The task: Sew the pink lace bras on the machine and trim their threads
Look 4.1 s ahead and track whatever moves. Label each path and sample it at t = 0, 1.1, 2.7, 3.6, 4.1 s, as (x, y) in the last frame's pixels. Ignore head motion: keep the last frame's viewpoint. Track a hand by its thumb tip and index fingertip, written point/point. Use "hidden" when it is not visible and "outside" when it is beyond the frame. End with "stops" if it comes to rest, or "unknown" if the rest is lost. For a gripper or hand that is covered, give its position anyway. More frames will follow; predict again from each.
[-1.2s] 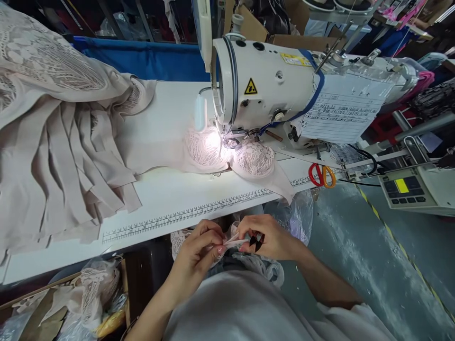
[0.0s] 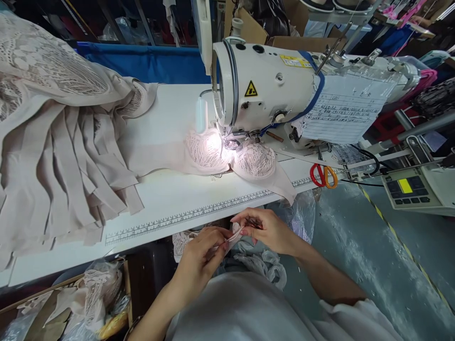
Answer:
pink lace bra: (233, 237) (225, 244) (224, 265) (209, 206) (209, 206)
small black thread snips: (252, 224) (249, 225) hidden (257, 159) (254, 153)
left hand: (225, 242)/(225, 255) (236, 233)/(238, 239) (215, 275)/(216, 278) (228, 218)/(228, 222) (213, 172)/(229, 167)
right hand: (237, 230)/(234, 227) (249, 219)/(248, 232) unknown

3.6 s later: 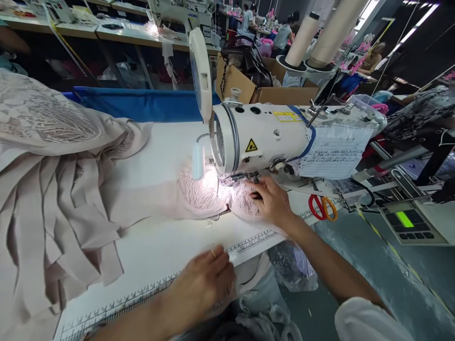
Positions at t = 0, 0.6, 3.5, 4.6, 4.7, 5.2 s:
small black thread snips: (256, 196) (251, 187) (241, 196) (243, 186) (244, 189) (244, 200)
left hand: (229, 274)/(229, 279) (210, 213)/(226, 204) (208, 194)/(219, 190) (223, 209)/(228, 196) (222, 208)/(228, 196) (226, 207)/(226, 195)
right hand: (251, 194)/(247, 189) (251, 186)/(248, 184) (247, 194)/(238, 192) (237, 191)/(237, 186) (241, 190)/(238, 188) (249, 196)/(227, 192)

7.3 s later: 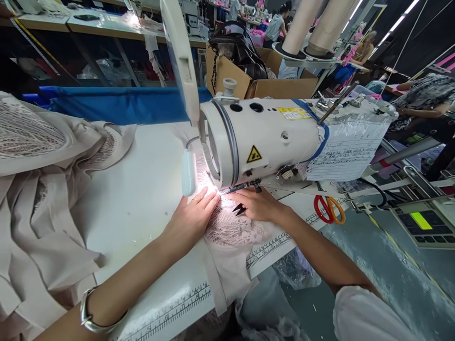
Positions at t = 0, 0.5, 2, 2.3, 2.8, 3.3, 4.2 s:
pink lace bra: (219, 204) (214, 206) (206, 208) (206, 208) (210, 199) (206, 191) (203, 188)
left hand: (202, 209)/(218, 199) (199, 201)/(216, 198) (211, 211)/(221, 210) (213, 213)/(222, 210) (212, 209)/(219, 207) (214, 209)/(218, 203) (212, 208)/(222, 203)
right hand: (243, 204)/(226, 200) (241, 206)/(224, 200) (242, 201)/(222, 205) (241, 202)/(225, 206) (242, 203)/(225, 206) (241, 203)/(226, 206) (242, 202)/(229, 208)

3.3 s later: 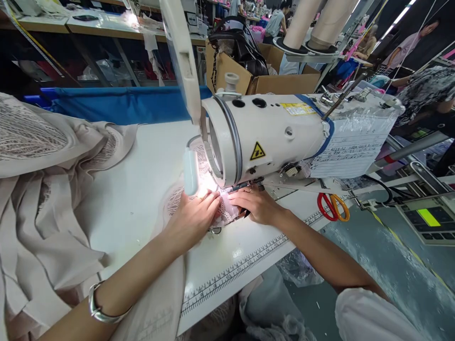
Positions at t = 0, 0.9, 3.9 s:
pink lace bra: (208, 189) (205, 187) (165, 172)
left hand: (217, 207)/(220, 201) (214, 207)/(225, 202) (184, 300)/(196, 293)
right hand: (243, 201)/(228, 205) (244, 200)/(231, 207) (234, 251)/(234, 255)

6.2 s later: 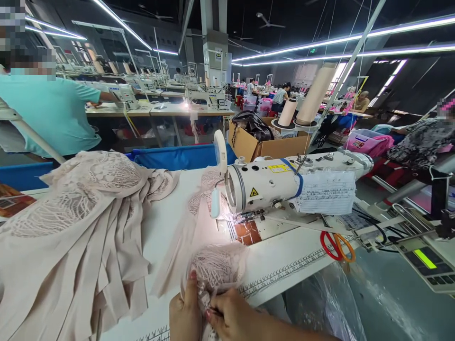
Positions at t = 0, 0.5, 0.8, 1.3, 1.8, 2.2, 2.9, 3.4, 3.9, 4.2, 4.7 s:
pink lace bra: (213, 279) (225, 301) (227, 289) (253, 264) (251, 268) (256, 270) (254, 271) (254, 271) (252, 268) (248, 263) (245, 265)
small black thread snips: (212, 309) (238, 302) (249, 296) (257, 236) (247, 233) (243, 239) (241, 242) (242, 239) (244, 239) (239, 234) (255, 262)
right hand: (203, 322)/(220, 324) (230, 306)/(246, 315) (246, 298)/(246, 310) (262, 232)/(258, 237) (245, 231)/(245, 234) (243, 233)/(240, 233) (245, 236)/(236, 226) (245, 236)/(240, 231) (248, 234)/(238, 231) (243, 229)/(240, 233) (250, 250)/(256, 259)

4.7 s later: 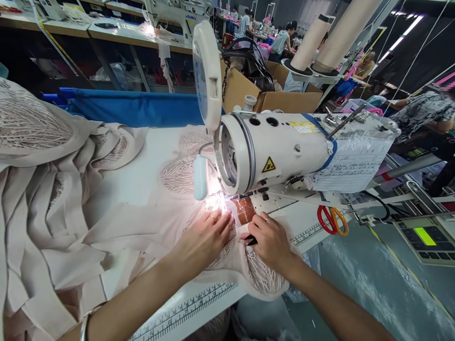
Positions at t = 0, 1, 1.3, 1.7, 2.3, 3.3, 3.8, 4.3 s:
pink lace bra: (181, 169) (181, 169) (181, 169) (181, 169) (181, 169) (181, 169) (179, 162) (84, 158)
pink lace bra: (238, 244) (235, 232) (234, 229) (234, 223) (233, 222) (233, 216) (235, 214) (237, 217)
small black thread snips: (250, 241) (245, 219) (244, 218) (245, 214) (249, 220) (248, 214) (264, 195) (222, 263)
left hand: (227, 234)/(231, 225) (227, 226)/(230, 215) (228, 225)/(229, 213) (224, 223)/(230, 211) (228, 226)/(230, 212) (226, 220)/(226, 207) (183, 167)/(181, 161) outside/(40, 114)
right hand: (244, 228)/(251, 237) (248, 214)/(230, 205) (249, 212)/(230, 206) (247, 206)/(231, 207) (254, 210)/(234, 208) (250, 206)/(231, 205) (258, 196)/(256, 194) (208, 254)/(214, 274)

